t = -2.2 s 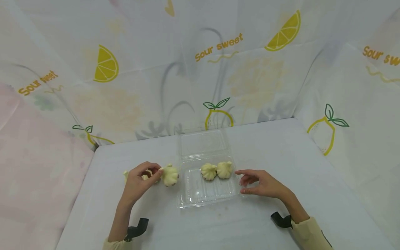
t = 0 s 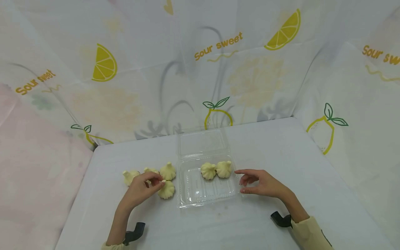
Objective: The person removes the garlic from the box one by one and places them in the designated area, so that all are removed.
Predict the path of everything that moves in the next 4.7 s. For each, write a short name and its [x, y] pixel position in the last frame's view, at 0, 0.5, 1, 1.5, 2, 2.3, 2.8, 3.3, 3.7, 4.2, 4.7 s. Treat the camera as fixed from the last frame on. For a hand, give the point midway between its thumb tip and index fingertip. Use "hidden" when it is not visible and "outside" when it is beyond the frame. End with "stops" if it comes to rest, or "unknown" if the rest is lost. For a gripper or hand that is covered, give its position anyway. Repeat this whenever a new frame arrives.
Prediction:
left hand: [158, 184] [159, 183] [162, 181] [169, 176] [178, 172] [183, 171] [189, 169] [197, 167] [201, 167] [206, 166] [208, 167]

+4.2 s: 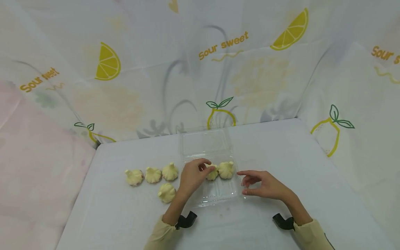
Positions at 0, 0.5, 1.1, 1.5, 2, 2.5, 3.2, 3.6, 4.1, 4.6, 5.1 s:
garlic bulb: [212, 172] [212, 172] [213, 172] [213, 175] [212, 176] [211, 176] [203, 175] [197, 173] [188, 172] [180, 171] [171, 172]
left hand: [208, 167] [211, 168] [210, 167] [209, 167] [207, 168] [205, 167] [197, 167] [190, 165] [181, 165] [171, 164] [161, 165]

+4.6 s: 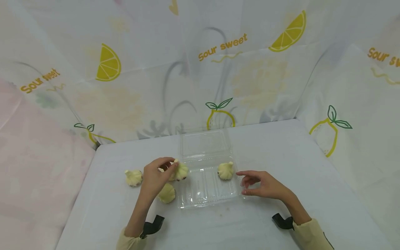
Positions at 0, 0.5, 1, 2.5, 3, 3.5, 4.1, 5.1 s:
garlic bulb: [180, 172] [171, 172] [161, 175] [149, 188] [150, 190] [151, 192] [151, 195] [151, 195]
left hand: [171, 164] [161, 165] [151, 168] [141, 179] [142, 181] [144, 183] [146, 183] [162, 171]

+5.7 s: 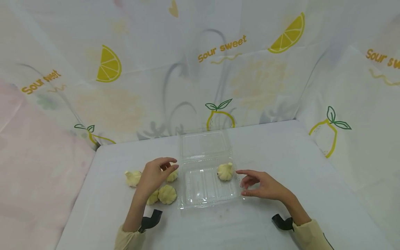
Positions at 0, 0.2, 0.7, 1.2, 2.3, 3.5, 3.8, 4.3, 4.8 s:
left hand: [172, 165] [175, 164] [185, 161] [193, 160] [209, 161] [223, 164] [224, 163] [226, 165] [226, 168]

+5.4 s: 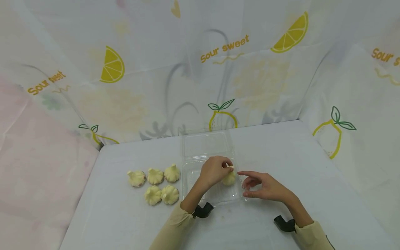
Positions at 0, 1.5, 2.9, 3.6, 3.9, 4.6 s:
garlic bulb: [229, 177] [200, 168] [157, 172] [142, 179] [140, 183] hidden
left hand: [228, 169] [196, 159] [150, 162] [134, 170] [131, 174] unknown

